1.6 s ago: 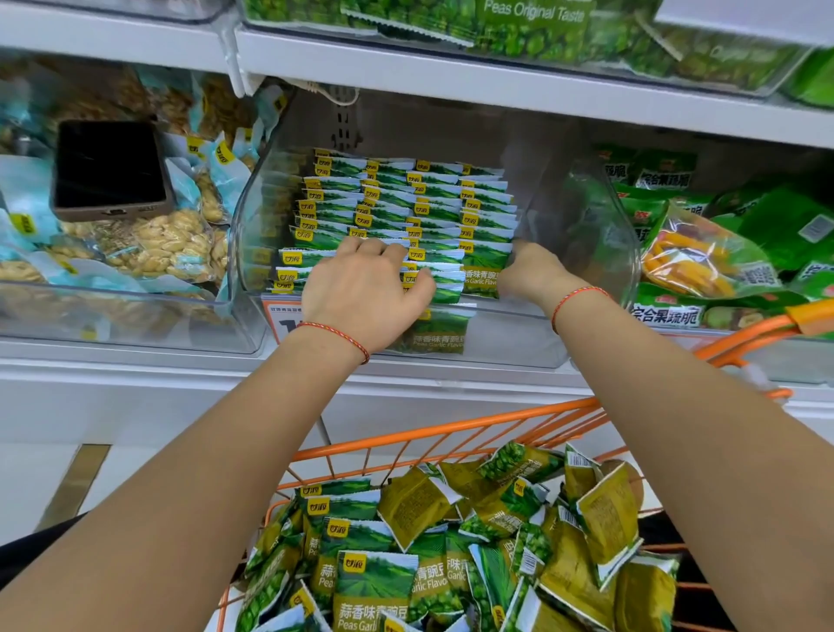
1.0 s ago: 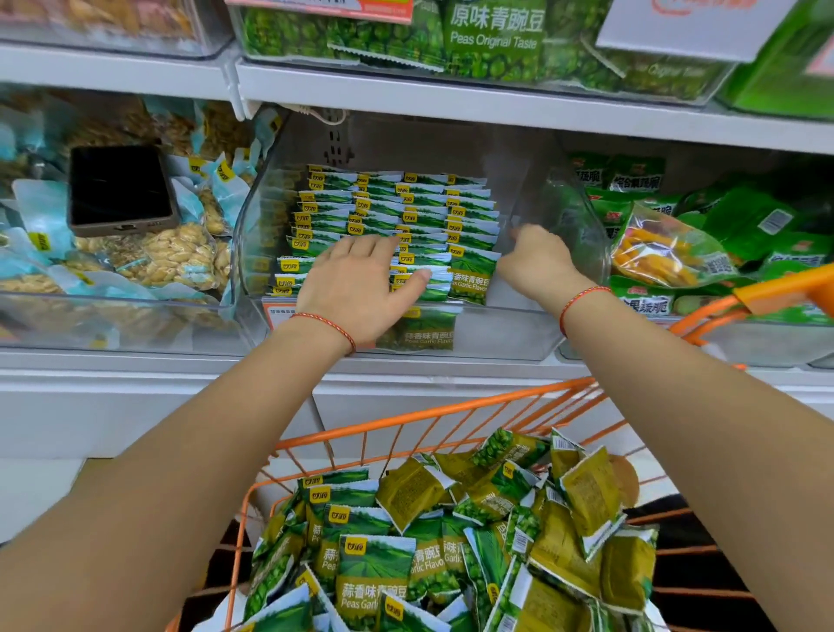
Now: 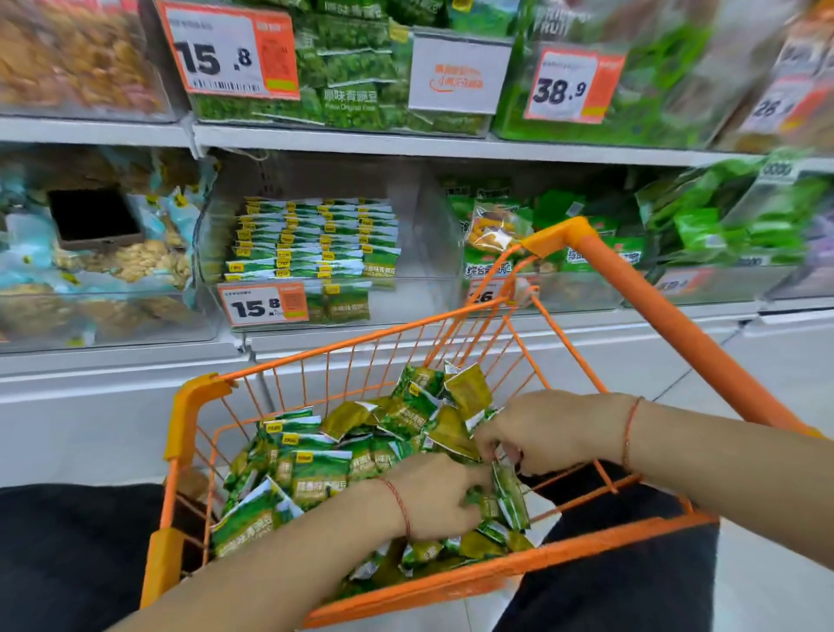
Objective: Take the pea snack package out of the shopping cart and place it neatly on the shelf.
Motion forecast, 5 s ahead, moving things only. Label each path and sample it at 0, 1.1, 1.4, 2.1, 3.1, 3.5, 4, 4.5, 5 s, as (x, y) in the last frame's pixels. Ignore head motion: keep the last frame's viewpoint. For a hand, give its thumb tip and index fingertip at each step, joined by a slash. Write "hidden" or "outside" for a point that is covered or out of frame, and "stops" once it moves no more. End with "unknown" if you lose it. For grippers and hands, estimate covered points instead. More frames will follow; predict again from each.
green garlic pea snack packets: (502, 485) (459, 407) (453, 397) (470, 300) (429, 354) (431, 366) (423, 340) (437, 350) (425, 313)
left hand: (481, 502)/(495, 481) (430, 390)/(446, 379) (457, 391)/(450, 363) (465, 408)/(461, 385) (428, 328)/(431, 315) (440, 340)/(438, 330) (410, 314)/(407, 312) (433, 297)/(421, 304) (418, 313)/(439, 320)
right hand: (497, 444)/(484, 444) (444, 366)/(455, 377) (435, 358)/(445, 350) (468, 301)/(467, 294) (443, 350)/(442, 341) (447, 316)/(425, 330) (448, 324)/(429, 324) (438, 357)/(419, 331) (416, 310)/(417, 301)

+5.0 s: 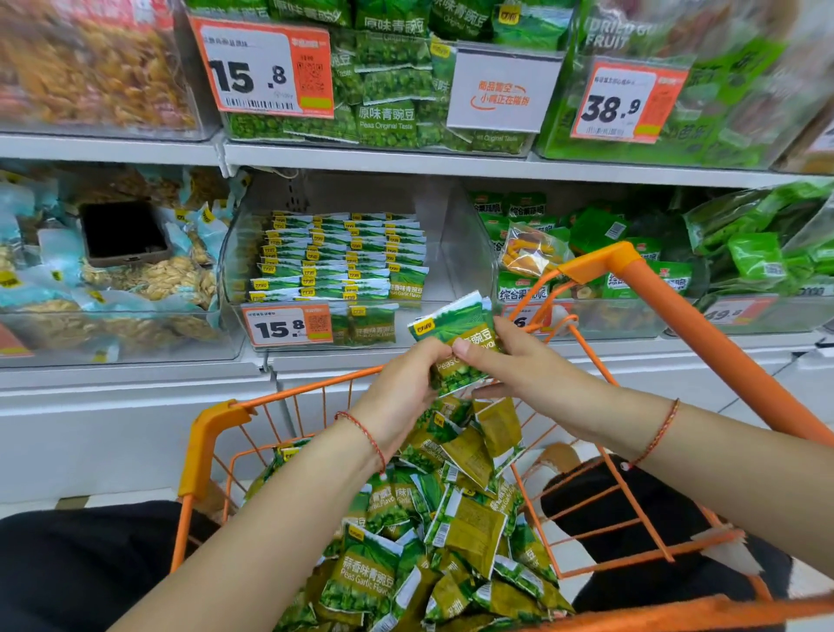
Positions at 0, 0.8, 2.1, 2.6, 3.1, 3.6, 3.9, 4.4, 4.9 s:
green garlic pea snack packets: (457, 344) (421, 282) (416, 313) (413, 304) (413, 309) stops
green garlic pea snack packets: hidden hidden hidden hidden hidden hidden hidden (478, 430) (466, 406)
left hand: (451, 346)/(472, 354) (355, 274)/(322, 257) (351, 279)/(332, 282) (351, 280)/(335, 289) (372, 284)/(375, 279) (364, 469)/(353, 431) (377, 464)/(362, 422) (371, 425)/(383, 398) (413, 406)/(383, 373)
right hand: (449, 344)/(449, 332) (395, 299)/(422, 279) (404, 319)/(431, 300) (405, 304)/(427, 302) (394, 275)/(406, 288) (427, 439)/(434, 417) (451, 442)/(459, 384) (470, 448)/(476, 398) (445, 363)/(455, 365)

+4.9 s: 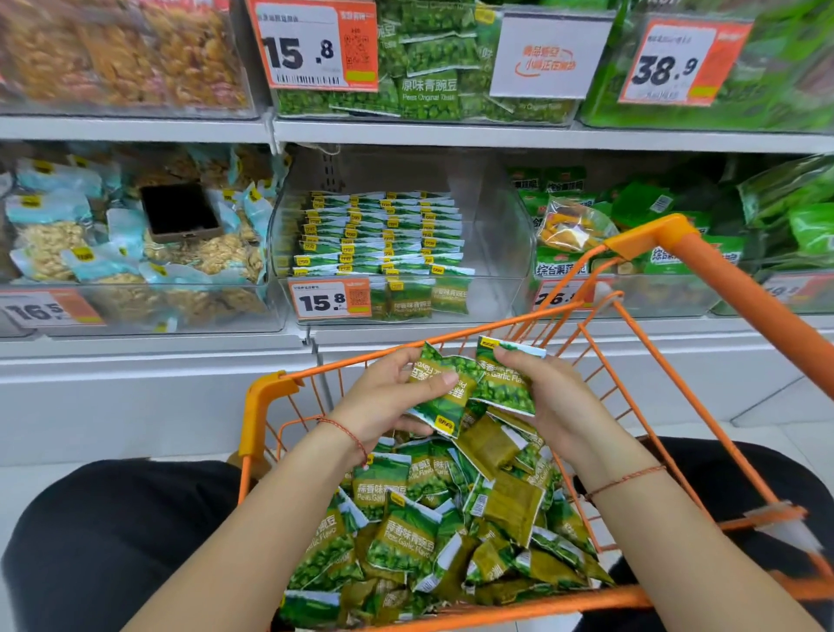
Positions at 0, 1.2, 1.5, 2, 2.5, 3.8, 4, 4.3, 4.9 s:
green garlic pea snack packets: (506, 377) (466, 380) (544, 334) (534, 345) (530, 340) (596, 313) (585, 320) (585, 319) (544, 330)
green garlic pea snack packet: hidden hidden hidden hidden hidden (521, 401) (524, 404) (527, 408) (449, 357)
left hand: (454, 374)/(422, 346) (454, 361)/(433, 351) (511, 445)/(501, 409) (481, 420)/(463, 383) (459, 375)/(437, 340) (519, 403)/(521, 372) (502, 421)/(544, 386) (502, 431)/(532, 399) (475, 354)/(437, 367)
right hand: (487, 332)/(493, 339) (454, 392)/(462, 369) (522, 333)/(530, 316) (514, 337)/(524, 326) (531, 329)/(536, 321) (587, 304)/(596, 296) (579, 311)/(586, 301) (579, 310)/(585, 300) (539, 322)/(539, 318)

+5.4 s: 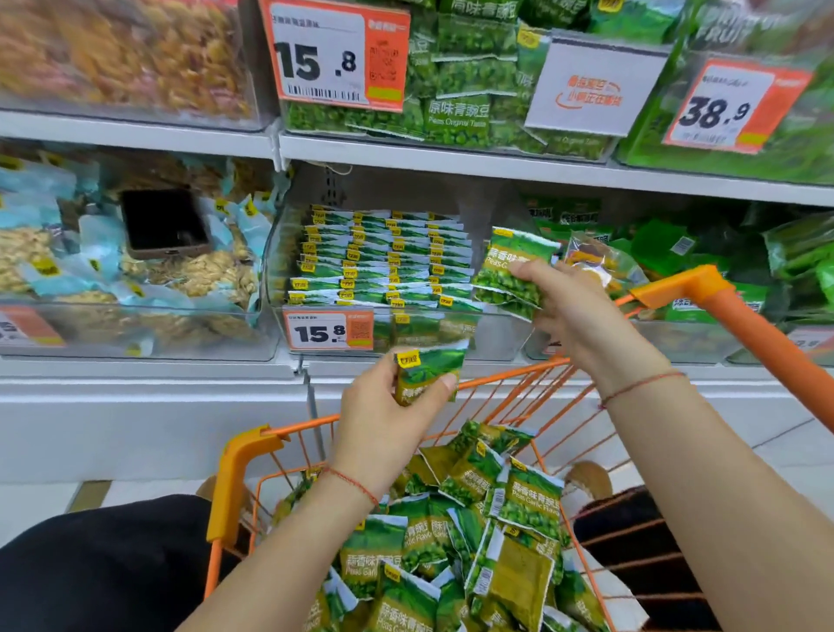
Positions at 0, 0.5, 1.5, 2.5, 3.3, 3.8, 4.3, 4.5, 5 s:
green garlic pea snack packets: (513, 271) (459, 289) (464, 322) (464, 321) (461, 332) stops
green garlic pea snack packet: (429, 371) (365, 323) (372, 316) stops
left hand: (453, 368)/(438, 375) (392, 316)/(379, 322) (398, 308)/(386, 316) (401, 314)/(385, 321) (400, 314)/(389, 316) (398, 316)/(383, 324) stops
right hand: (502, 262)/(525, 262) (462, 291)/(461, 280) (471, 291)/(495, 295) (455, 274)/(475, 291) (466, 316)/(473, 322) (455, 311)/(456, 307) (448, 295)/(465, 301) (465, 318)/(502, 334) (453, 294)/(487, 303)

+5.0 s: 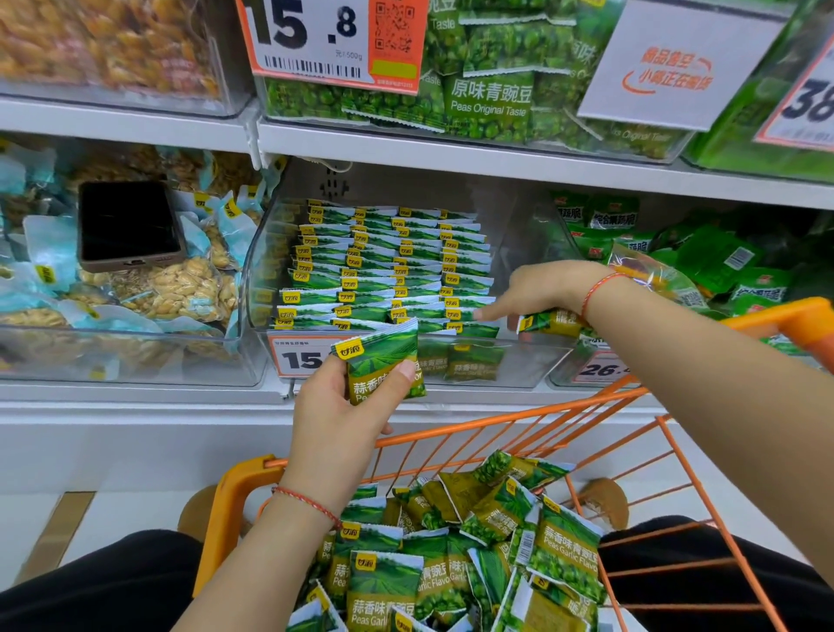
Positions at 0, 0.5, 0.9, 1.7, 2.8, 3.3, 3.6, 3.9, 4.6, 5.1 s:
green garlic pea snack packet: (380, 362) (384, 365) (360, 304) (441, 257) (474, 297) (489, 254) (499, 216) (499, 218) (497, 240) (501, 244)
left hand: (411, 357)/(383, 377) (414, 360)/(389, 384) (400, 303)/(381, 306) (441, 255)/(415, 225) (527, 251)/(467, 273) (507, 266)/(490, 246) (509, 223)/(481, 202) (507, 223)/(492, 195) (477, 226)/(487, 219) (485, 198)/(476, 202)
right hand: (470, 314)/(508, 321) (480, 293)/(495, 302) (478, 251)/(484, 275) (504, 212)/(496, 220) (485, 313)/(482, 282) (567, 250)/(584, 234) (550, 256)/(567, 221) (553, 260)/(565, 220) (538, 266)/(565, 228) (534, 265)/(561, 226)

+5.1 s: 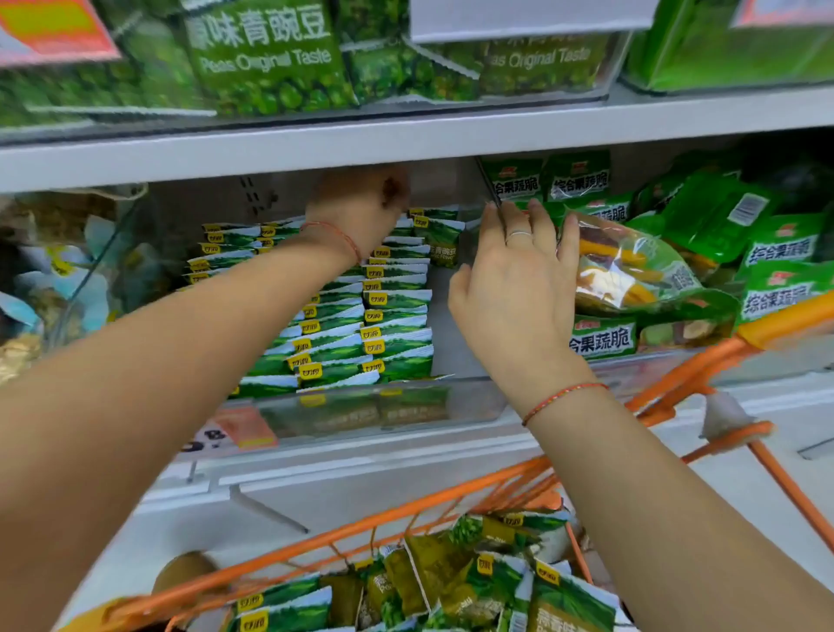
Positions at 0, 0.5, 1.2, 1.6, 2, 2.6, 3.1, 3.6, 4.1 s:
left hand: (403, 186)/(397, 193) (377, 560)/(375, 539) outside outside (380, 619)/outside (385, 629)/(395, 617) outside outside outside
right hand: (469, 266)/(499, 206) (439, 355)/(437, 331) outside (461, 608)/(457, 543) (492, 563)/(510, 514) outside/(413, 587) outside outside/(435, 602) outside/(432, 624)

